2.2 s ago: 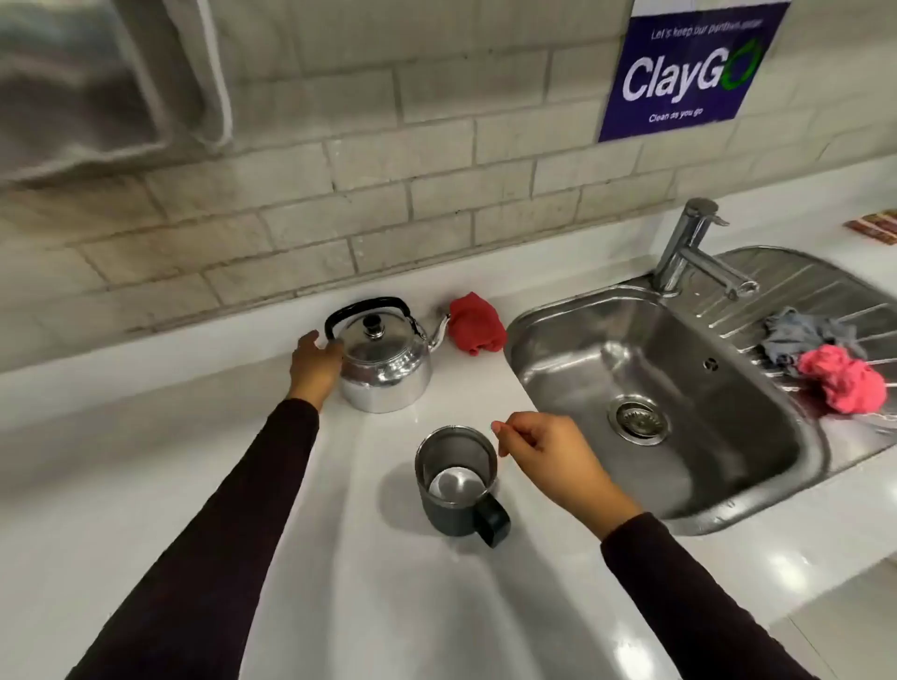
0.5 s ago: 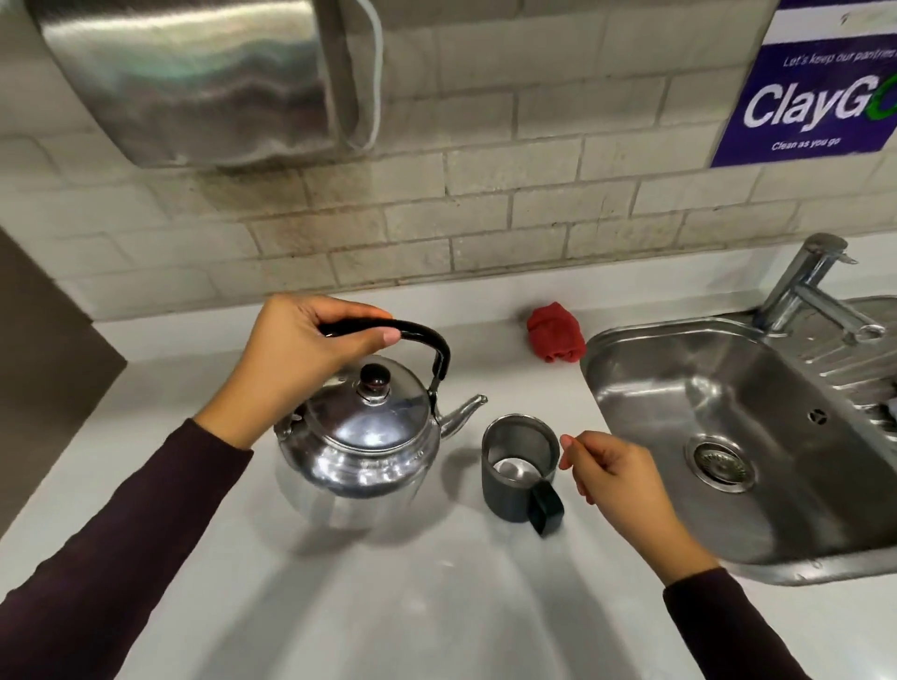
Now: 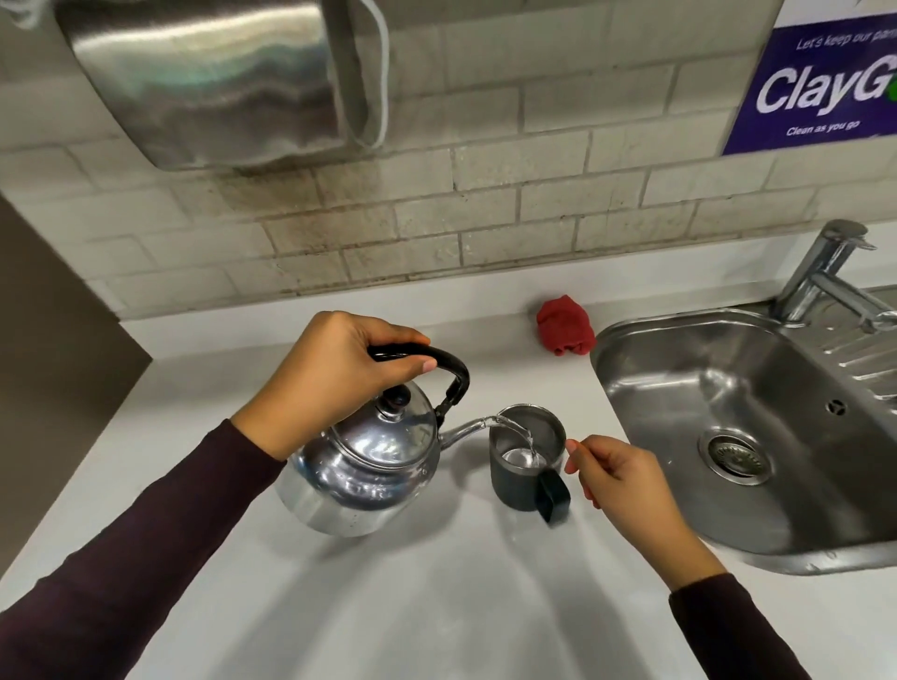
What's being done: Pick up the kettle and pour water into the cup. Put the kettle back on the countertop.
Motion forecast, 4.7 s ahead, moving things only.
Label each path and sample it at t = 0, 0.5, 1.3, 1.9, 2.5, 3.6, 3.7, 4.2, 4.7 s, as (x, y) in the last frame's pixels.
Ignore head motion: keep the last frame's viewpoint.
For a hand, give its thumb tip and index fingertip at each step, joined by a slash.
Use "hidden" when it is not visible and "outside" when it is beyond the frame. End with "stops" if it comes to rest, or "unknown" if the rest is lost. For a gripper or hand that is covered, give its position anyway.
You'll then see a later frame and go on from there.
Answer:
silver kettle with black handle: (362, 456) (349, 444) (325, 427) (308, 418) (306, 415) (328, 447) (335, 450) (405, 393) (462, 340)
left hand: (437, 362)/(438, 340) (429, 358)/(435, 338) (419, 345)/(426, 322) (411, 333)/(418, 308) (417, 331)/(423, 305) (349, 345)/(344, 328) (343, 351)/(336, 333) (405, 312)/(400, 299) (468, 277)/(464, 269)
right hand: (570, 442)/(572, 478) (580, 444)/(582, 479) (580, 443)/(585, 479) (578, 448)/(585, 482) (576, 449)/(581, 484) (577, 452)/(584, 487) (576, 452)/(581, 488) (576, 448)/(578, 481) (588, 424)/(595, 456)

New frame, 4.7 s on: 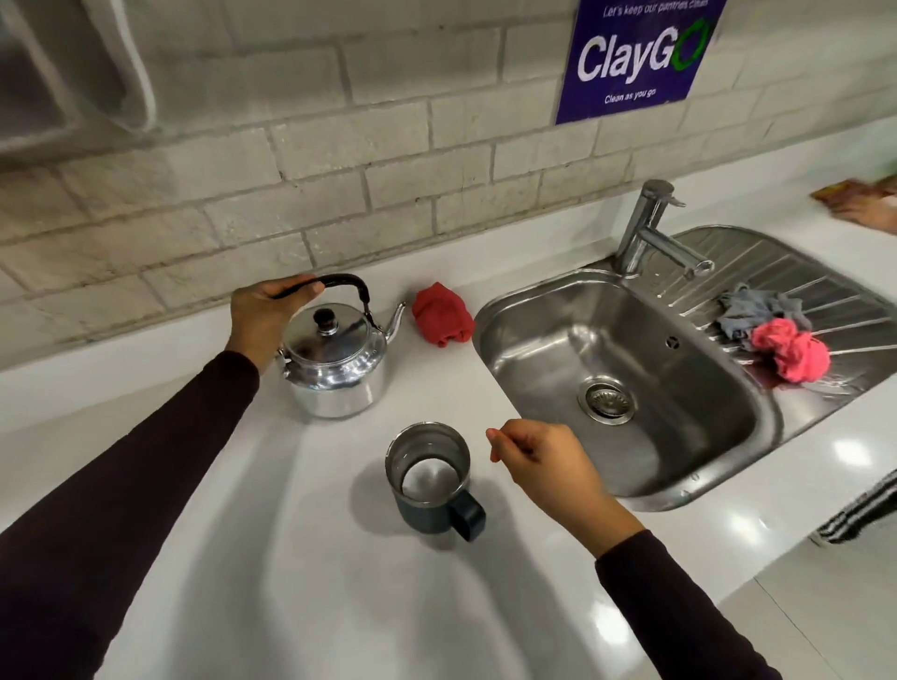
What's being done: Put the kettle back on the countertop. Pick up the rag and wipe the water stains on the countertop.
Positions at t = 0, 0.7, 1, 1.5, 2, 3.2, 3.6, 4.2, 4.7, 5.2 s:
silver kettle with black handle: (334, 359) (348, 346) stops
dark green metal mug: (429, 478) (429, 478) (429, 478) (429, 478) (429, 478) (429, 471) (405, 467) (334, 505) (317, 525) (336, 516)
red rag: (442, 314) (442, 314) (442, 314) (442, 314) (442, 314) (471, 431) (474, 427) (406, 508) (419, 414) (461, 559)
left hand: (323, 287)/(317, 278) (311, 278)/(303, 266) (294, 374)/(312, 362) (426, 541)/(448, 548) (468, 510)/(491, 502) (459, 497)/(492, 530) (415, 496)/(439, 529) (333, 544)/(353, 600) (317, 572)/(342, 625) (335, 560)/(357, 610)
right hand: (489, 432)/(501, 463) (479, 431)/(487, 464) (481, 435)/(490, 467) (492, 442)/(500, 475) (473, 344)/(467, 339) (459, 419)/(452, 385) (454, 463)/(440, 415) (390, 503)/(356, 505) (404, 423)/(387, 396) (476, 566)/(441, 581)

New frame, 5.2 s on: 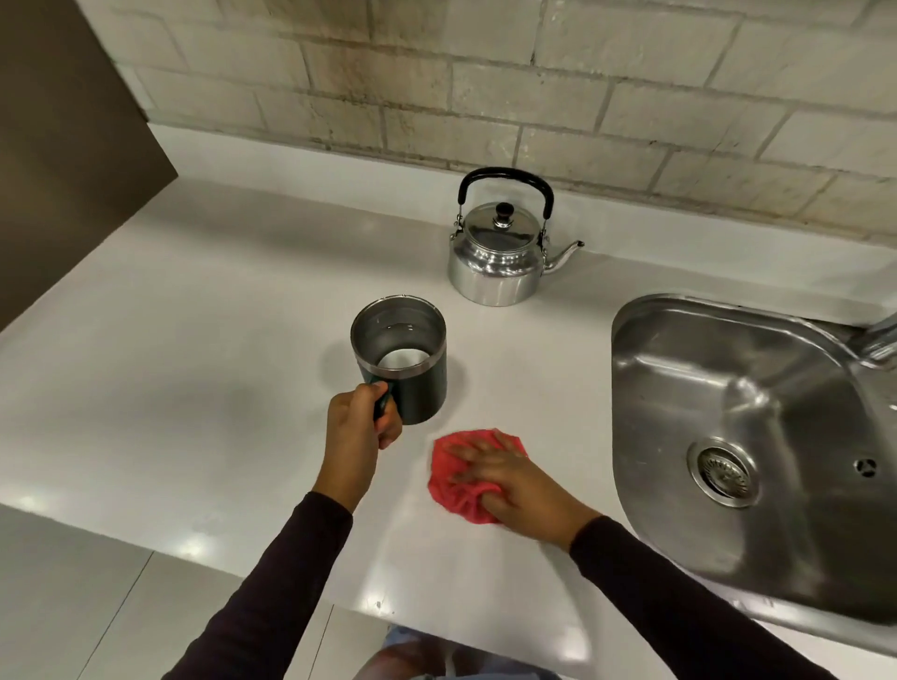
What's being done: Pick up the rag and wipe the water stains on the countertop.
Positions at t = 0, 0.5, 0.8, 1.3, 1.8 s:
dark green metal mug: (401, 358) (457, 375) stops
red rag: (474, 474) (576, 446) (582, 439) (589, 404) (636, 255)
left hand: (381, 387)/(373, 428) (438, 404)/(429, 438) (435, 409)/(447, 448) (448, 429)/(465, 460) (558, 405)/(577, 433)
right hand: (482, 488)/(448, 477) (598, 428)/(574, 421) (606, 422)/(588, 413) (613, 385)/(595, 382) (665, 241)/(642, 243)

